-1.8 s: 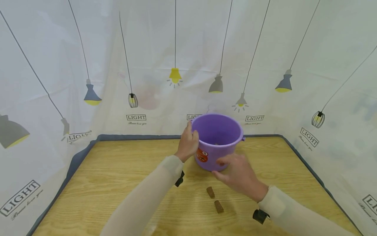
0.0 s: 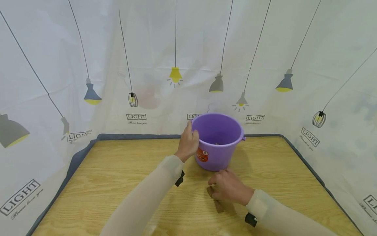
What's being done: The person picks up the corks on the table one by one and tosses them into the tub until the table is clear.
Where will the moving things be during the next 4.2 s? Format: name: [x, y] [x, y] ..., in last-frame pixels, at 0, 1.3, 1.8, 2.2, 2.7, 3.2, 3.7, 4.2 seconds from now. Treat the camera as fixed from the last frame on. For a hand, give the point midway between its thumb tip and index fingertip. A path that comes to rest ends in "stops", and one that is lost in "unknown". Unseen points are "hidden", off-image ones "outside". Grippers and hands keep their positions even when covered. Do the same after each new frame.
brown cork: [210, 191] [210, 182] [210, 175] [211, 167] [213, 158] [216, 152] [219, 143] [220, 135]
right hand: [213, 187] [208, 183] [208, 176] [209, 169] [212, 160] [214, 155] [217, 145] [218, 137]

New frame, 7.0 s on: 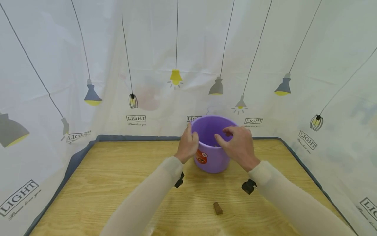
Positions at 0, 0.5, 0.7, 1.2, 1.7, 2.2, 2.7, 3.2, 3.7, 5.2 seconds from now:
right hand: [218, 133] [219, 137] [220, 139] [219, 144] [218, 151] [217, 160] [216, 170] [216, 177] [215, 184] [216, 204]

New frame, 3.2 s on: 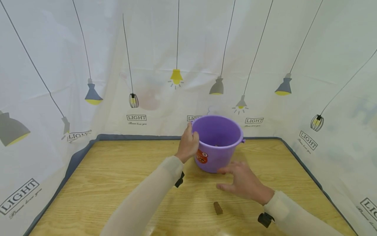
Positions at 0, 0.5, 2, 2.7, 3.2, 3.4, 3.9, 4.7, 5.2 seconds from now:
brown cork: [218, 208] [218, 208] [218, 208] [217, 205] [215, 192] [216, 187] [217, 178] [222, 160] [225, 149]
right hand: [216, 176] [215, 184] [217, 203] [216, 200] [215, 192] [214, 187] [215, 179] [221, 161] [223, 150]

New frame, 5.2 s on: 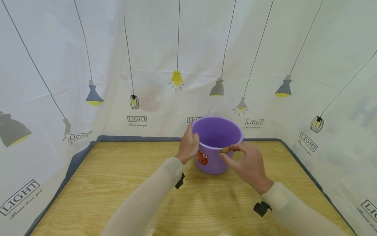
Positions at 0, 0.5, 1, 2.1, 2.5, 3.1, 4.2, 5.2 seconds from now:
brown cork: [225, 150] [227, 141] [228, 133] [225, 130] [224, 132] hidden hidden hidden
right hand: [223, 152] [225, 143] [225, 135] [222, 132] [221, 133] [221, 133] [226, 133] [229, 138]

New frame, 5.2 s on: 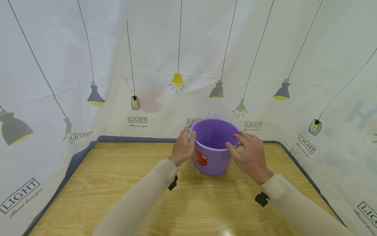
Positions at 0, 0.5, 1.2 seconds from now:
left hand: [192, 127] [190, 133] [185, 139]

